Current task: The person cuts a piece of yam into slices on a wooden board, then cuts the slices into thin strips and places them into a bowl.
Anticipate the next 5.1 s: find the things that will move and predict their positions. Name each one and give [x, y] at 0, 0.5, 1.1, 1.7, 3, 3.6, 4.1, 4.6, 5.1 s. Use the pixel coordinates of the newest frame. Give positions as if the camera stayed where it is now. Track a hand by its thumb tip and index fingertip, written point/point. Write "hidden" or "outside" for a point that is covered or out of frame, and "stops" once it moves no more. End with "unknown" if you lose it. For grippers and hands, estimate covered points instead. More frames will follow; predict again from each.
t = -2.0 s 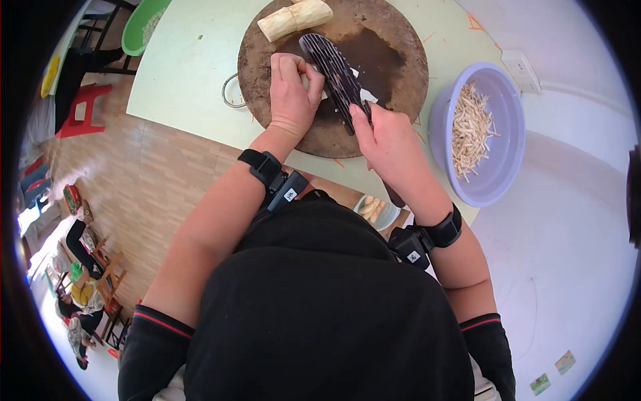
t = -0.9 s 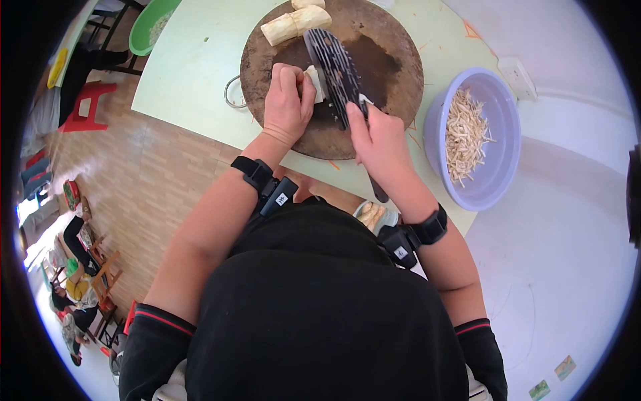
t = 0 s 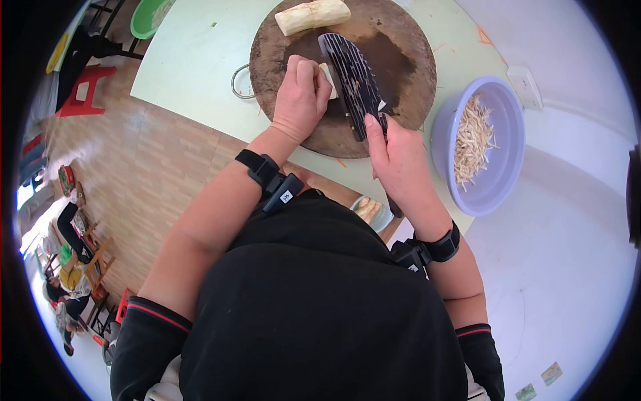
dark patterned cleaver: [358, 91] [346, 81] [349, 80] [350, 90] [353, 95] [352, 91] [334, 74] [339, 79] [353, 98]
right hand: [368, 121]/[369, 136] [355, 107]/[359, 122] [356, 110]/[359, 124] [359, 119]/[363, 132] [363, 128]/[363, 140] [361, 119]/[366, 135] [340, 98]/[347, 113] [344, 102]/[348, 121] [362, 128]/[364, 145]

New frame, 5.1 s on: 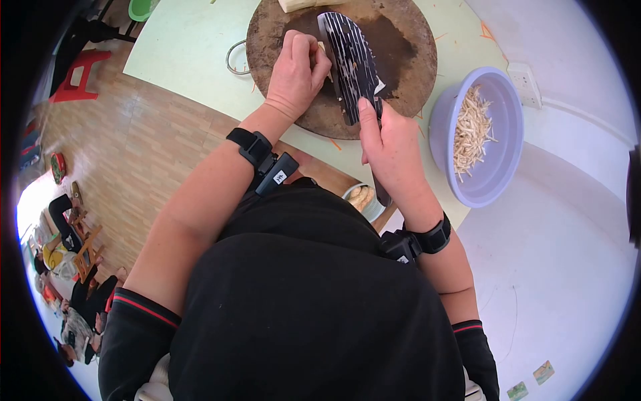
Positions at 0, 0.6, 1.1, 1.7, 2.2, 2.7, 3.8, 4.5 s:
dark patterned cleaver: [354, 73] [342, 56] [335, 49] [363, 63] [361, 77] [360, 71] [365, 68] [356, 88]
peeled yam chunk: [321, 51] [319, 51] [321, 56] [322, 58] [324, 60] [323, 59] [323, 54] [311, 59]
right hand: [362, 104]/[363, 123] [348, 78]/[353, 100] [338, 72]/[344, 90] [372, 89]/[371, 115] [370, 102]/[368, 125] [371, 96]/[374, 124] [374, 94]/[378, 121] [364, 112]/[365, 132]

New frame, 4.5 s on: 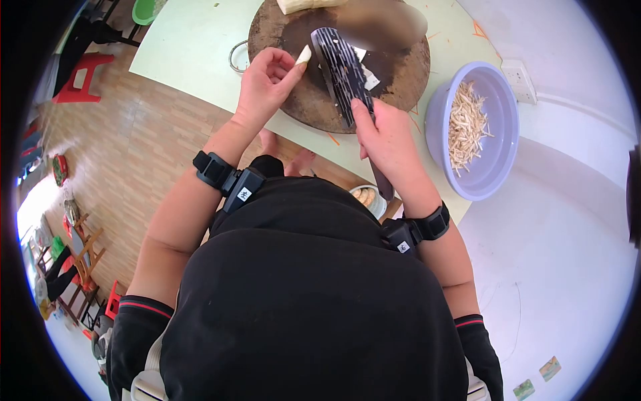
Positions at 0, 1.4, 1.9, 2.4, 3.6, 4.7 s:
dark patterned cleaver: [347, 80] [329, 61] [325, 55] [313, 60] [413, 76] [408, 76]
peeled yam chunk: [303, 56] [303, 62] [303, 61] [302, 60] [290, 66] [281, 43]
left hand: [301, 67]/[293, 63] [302, 56]/[302, 66] [303, 59]/[302, 67] [302, 60]/[302, 67] [287, 71]/[282, 55] [275, 28]/[281, 7]
right hand: [355, 103]/[357, 124] [347, 86]/[358, 108] [339, 75]/[349, 103] [323, 86]/[333, 100] [413, 94]/[412, 108] [409, 93]/[407, 105]

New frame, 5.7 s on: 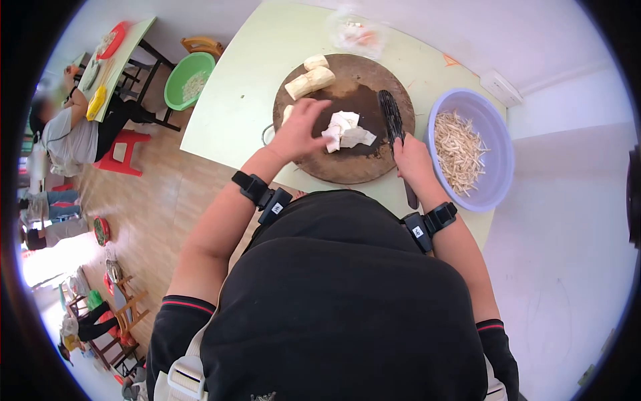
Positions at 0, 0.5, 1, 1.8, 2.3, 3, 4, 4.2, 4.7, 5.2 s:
dark patterned cleaver: [394, 122] [395, 122] [395, 121] [398, 122] [395, 121] [398, 122] [393, 128] [391, 127] [380, 130] [376, 125]
pile of white yam slices: [346, 131] [332, 114] [317, 116] stops
white yam slice: hidden hidden hidden [318, 110] [314, 108] [370, 124] stops
left hand: [330, 140]/[330, 102] [337, 126]/[343, 111] [342, 128]/[350, 119] [318, 107]/[310, 107] [317, 110]/[311, 106] [363, 126]/[367, 112] [373, 131]/[373, 126] [370, 132]/[373, 126] stops
right hand: [397, 138]/[400, 148] [399, 139]/[402, 147] [398, 140]/[401, 147] [401, 141]/[402, 148] [399, 143]/[400, 147] [401, 144]/[401, 150] [389, 147]/[393, 149] [396, 142]/[399, 144] [389, 152]/[393, 153] [383, 147]/[388, 149]

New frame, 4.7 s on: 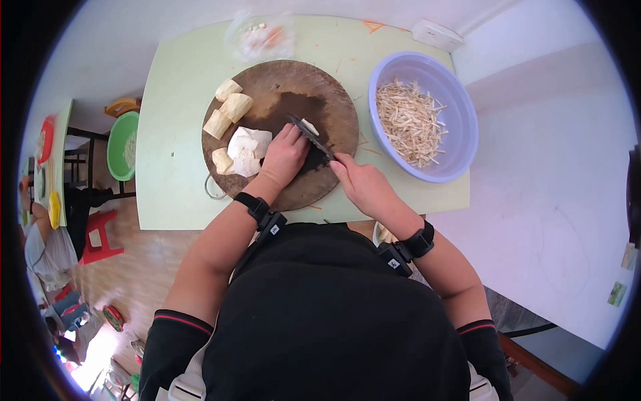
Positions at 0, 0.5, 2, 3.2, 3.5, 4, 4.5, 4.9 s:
dark patterned cleaver: [317, 141] [311, 137] [312, 136] [316, 125] [313, 139] [315, 127] [307, 131] [310, 137]
right hand: [334, 164]/[340, 160] [326, 161]/[334, 157] [327, 155]/[332, 157] [333, 142]/[331, 150] [334, 159]/[336, 161] [334, 144]/[333, 154] [323, 143]/[328, 155] [329, 153]/[337, 166]

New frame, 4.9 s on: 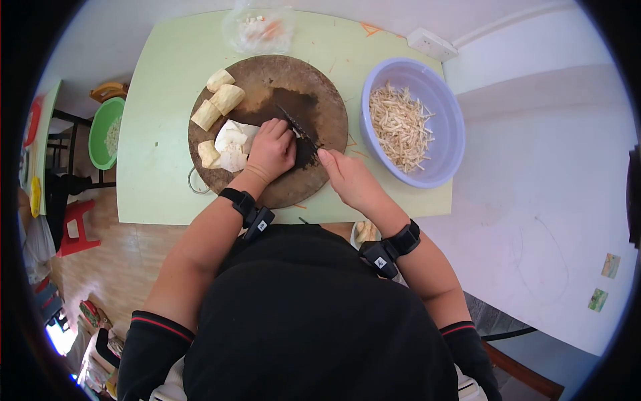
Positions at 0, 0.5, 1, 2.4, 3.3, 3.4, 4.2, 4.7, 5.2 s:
dark patterned cleaver: [302, 134] [301, 123] [293, 118] [398, 96] [469, 157] [471, 155] [450, 175] [446, 173] [367, 151]
left hand: [290, 140]/[290, 135] [292, 141]/[291, 135] [290, 141]/[290, 136] [295, 133]/[295, 123] [303, 127]/[303, 124] [334, 113]/[336, 106] [450, 132]/[448, 109] [374, 90]/[366, 77] [239, 160]/[226, 147]
right hand: [322, 152]/[327, 165] [320, 138]/[320, 155] [308, 130]/[309, 147] [419, 132]/[397, 159] [477, 183]/[455, 189] [480, 181]/[457, 183] [455, 204]/[466, 183] [453, 206]/[462, 183] [412, 192]/[396, 182]

